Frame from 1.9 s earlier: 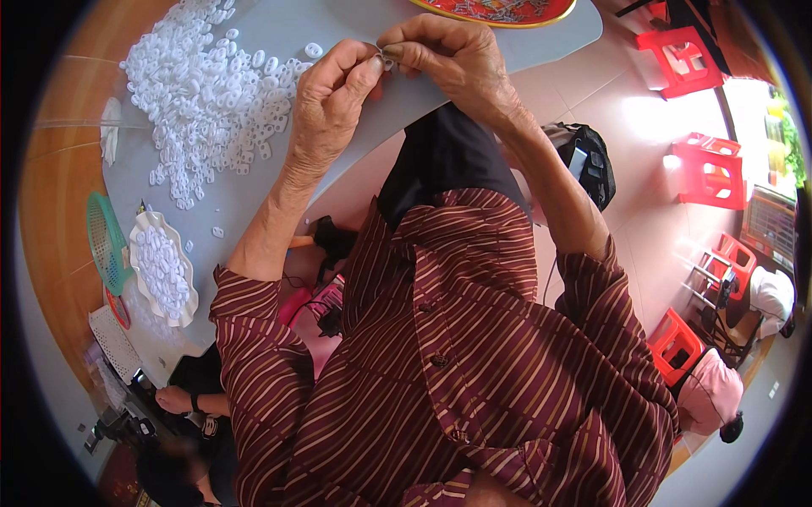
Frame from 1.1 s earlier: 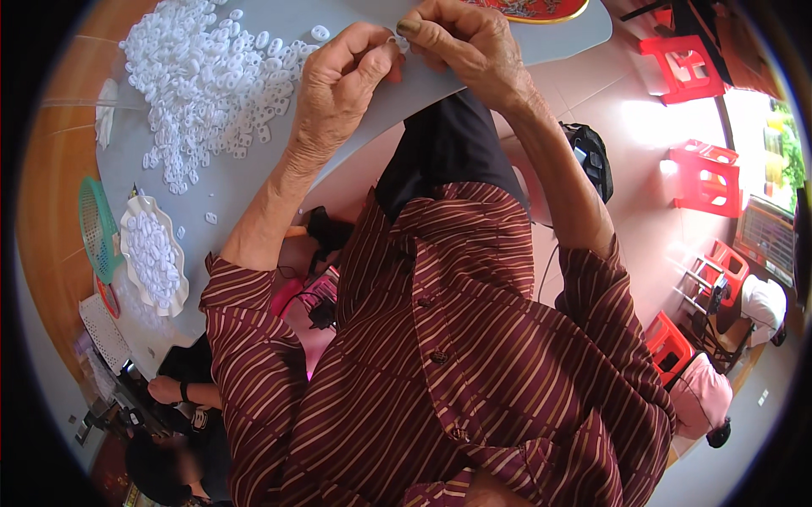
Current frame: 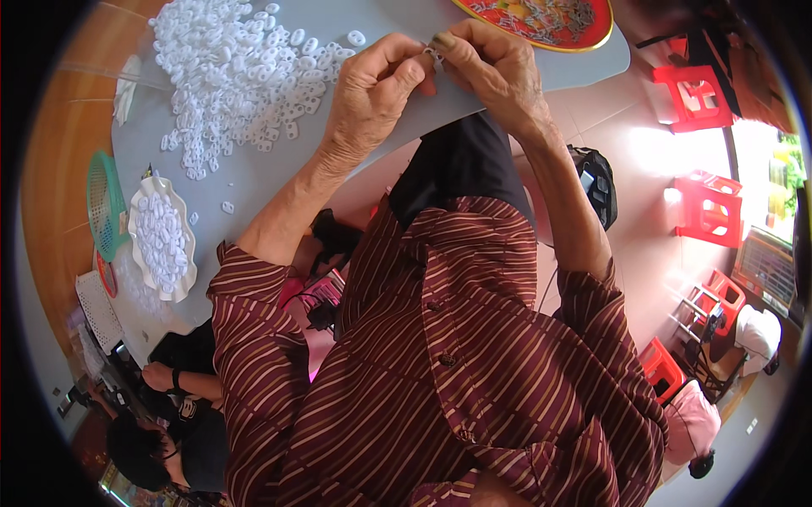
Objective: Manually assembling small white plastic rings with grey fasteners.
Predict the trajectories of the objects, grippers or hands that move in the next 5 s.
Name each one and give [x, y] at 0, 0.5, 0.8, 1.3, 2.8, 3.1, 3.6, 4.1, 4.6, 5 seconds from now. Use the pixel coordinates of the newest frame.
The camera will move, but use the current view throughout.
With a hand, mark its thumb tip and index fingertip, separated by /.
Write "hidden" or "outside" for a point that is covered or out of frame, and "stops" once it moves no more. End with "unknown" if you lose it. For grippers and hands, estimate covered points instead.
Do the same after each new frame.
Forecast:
flat white plastic piece with holes: [434, 58] [414, 82] [414, 82] hidden [433, 43] [436, 47] [443, 43] stops
small grey fastener: [431, 47] hidden hidden hidden hidden [449, 43] hidden hidden hidden hidden
left hand: [425, 60]/[430, 62] [346, 16]/[351, 7] [377, 46]/[382, 38] [400, 100]/[404, 87] [420, 40]/[423, 40] [426, 42]/[431, 46] unknown
right hand: [435, 46]/[440, 53] [440, 43]/[437, 46] [443, 33]/[437, 38] [447, 38]/[439, 45] [456, 36]/[441, 36] [459, 30]/[447, 33] [465, 24]/[452, 31] [465, 24]/[454, 34] [463, 26]/[450, 35] [463, 20]/[457, 36]

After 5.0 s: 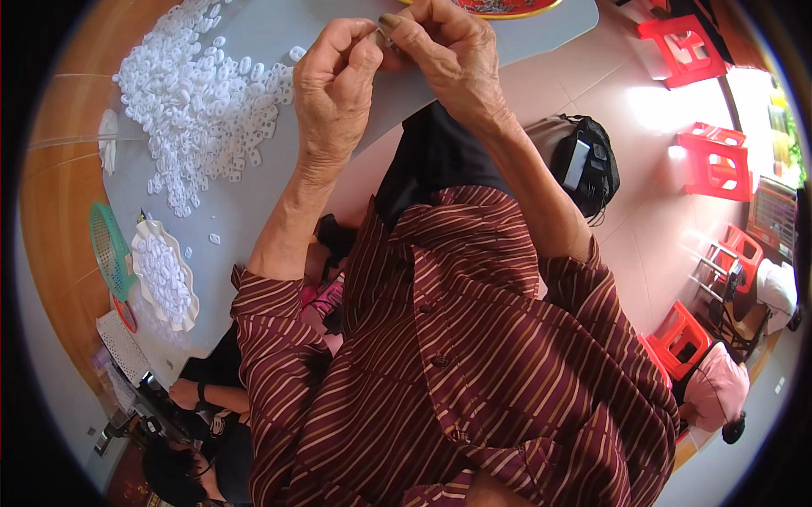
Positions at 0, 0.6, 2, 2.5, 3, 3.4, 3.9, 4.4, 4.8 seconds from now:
flat white plastic piece with holes: [383, 38] [381, 40] [368, 26] [376, 38] [370, 31] [365, 26] [358, 19] [371, 47] [376, 27]
left hand: [377, 38]/[383, 35] [370, 40]/[380, 40] [359, 30]/[370, 26] [367, 32]/[369, 30] [362, 45]/[356, 20] [372, 50]/[369, 15] [342, 26]/[351, 13] [357, 35]/[361, 31] [278, 48]/[282, 36]
right hand: [393, 12]/[394, 29] [392, 23]/[389, 34] [391, 18]/[393, 21] [390, 30]/[397, 24] [382, 34]/[392, 22] [383, 35]/[392, 25] [385, 32]/[389, 22] [378, 31]/[375, 29] [384, 34]/[381, 29]

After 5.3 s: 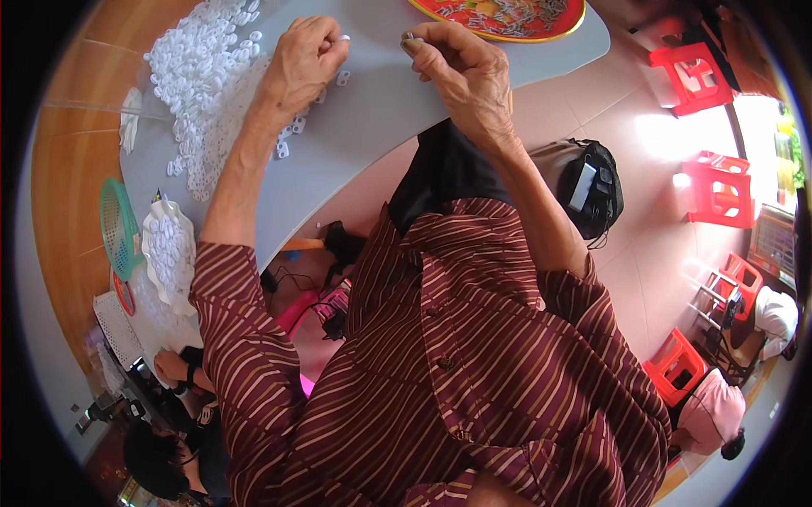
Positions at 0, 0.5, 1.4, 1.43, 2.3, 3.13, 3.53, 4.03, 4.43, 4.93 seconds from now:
white oval plastic ring: [344, 39] [393, 38] [400, 32] [400, 33] [402, 41] [394, 32] [395, 28] [399, 24] [401, 24] [406, 32]
left hand: [346, 44]/[340, 40] [375, 40]/[387, 36] [377, 37]/[389, 33] [378, 38]/[391, 33] [397, 50]/[399, 67] [372, 34]/[385, 60] [376, 32]/[383, 52] [379, 27]/[386, 45] [382, 25]/[384, 44] [391, 36]/[380, 49]

